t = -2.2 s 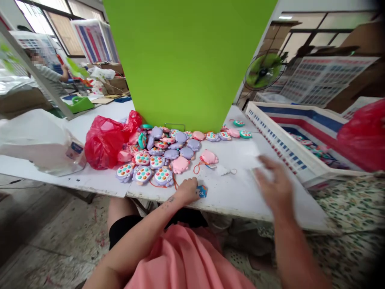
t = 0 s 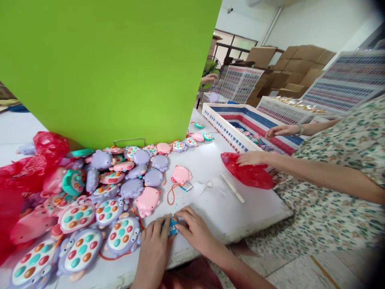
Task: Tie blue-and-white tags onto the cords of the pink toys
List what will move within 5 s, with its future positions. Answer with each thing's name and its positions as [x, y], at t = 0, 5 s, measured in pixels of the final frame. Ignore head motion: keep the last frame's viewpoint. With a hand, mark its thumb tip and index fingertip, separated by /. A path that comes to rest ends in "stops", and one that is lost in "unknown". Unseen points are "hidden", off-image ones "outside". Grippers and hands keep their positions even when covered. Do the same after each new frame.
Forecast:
left hand: [168, 232]/[170, 216] [178, 241]/[174, 225]

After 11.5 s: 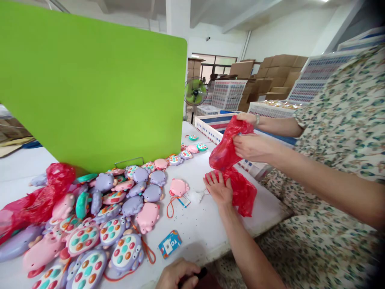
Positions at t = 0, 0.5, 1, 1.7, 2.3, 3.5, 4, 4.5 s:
stack of blue-and-white tags: [170, 244] [170, 244] [170, 244] [174, 239] [175, 241] [173, 242] [169, 238] [162, 219]
small red plastic bag: [229, 146] [229, 146] [229, 146] [229, 146] [229, 146] [238, 165] [215, 158] [202, 163]

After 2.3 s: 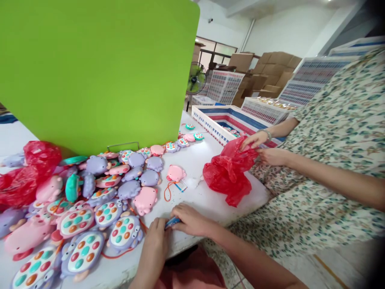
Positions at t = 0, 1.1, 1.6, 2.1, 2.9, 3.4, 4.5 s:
stack of blue-and-white tags: [173, 222] [172, 222] [168, 219] [162, 202] [158, 209] [171, 219] [170, 215]
small red plastic bag: [239, 153] [236, 154] [214, 146] [203, 150] stops
left hand: [167, 226]/[170, 223] [168, 227]/[169, 221] [166, 222]/[166, 216] [162, 202]/[158, 196] [159, 210]/[154, 203] [168, 224]/[168, 213] [166, 220]/[166, 208]
right hand: [173, 228]/[172, 221] [260, 135]/[256, 135] [207, 136]/[207, 134] [184, 181]/[170, 177] [185, 203]/[175, 198] [199, 171]/[205, 153] [174, 214]/[169, 213]

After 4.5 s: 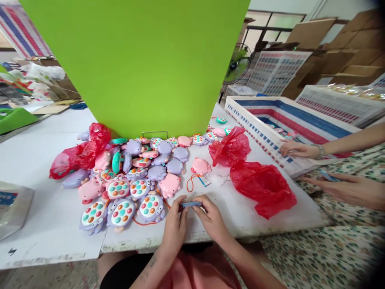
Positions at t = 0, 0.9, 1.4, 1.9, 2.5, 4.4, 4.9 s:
small red plastic bag: [230, 148] [227, 137] [219, 145] stops
right hand: [194, 205]/[190, 203] [235, 127]/[235, 127] [213, 168]/[210, 158] [193, 210]/[190, 202] [227, 187]/[219, 183] [237, 164]/[233, 157] [211, 182]/[203, 177]

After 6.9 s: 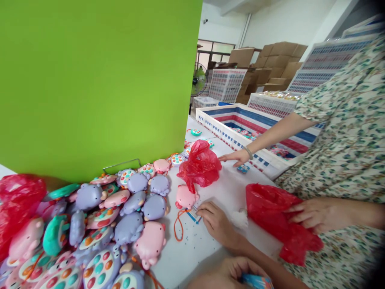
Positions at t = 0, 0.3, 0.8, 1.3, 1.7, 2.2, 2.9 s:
stack of blue-and-white tags: [256, 282] [258, 282] [256, 281] [257, 282] [260, 284] [227, 277] [190, 269]
left hand: outside/[266, 280] outside/[266, 280] outside/[266, 281] outside/[268, 284] outside/[263, 271] outside/[194, 264] [184, 276]/[185, 259]
right hand: [205, 215]/[196, 216] [205, 214]/[196, 216] [206, 215]/[196, 216] [206, 215]/[196, 216] [207, 213]/[197, 214] [200, 269]/[191, 258] [197, 272]/[193, 270]

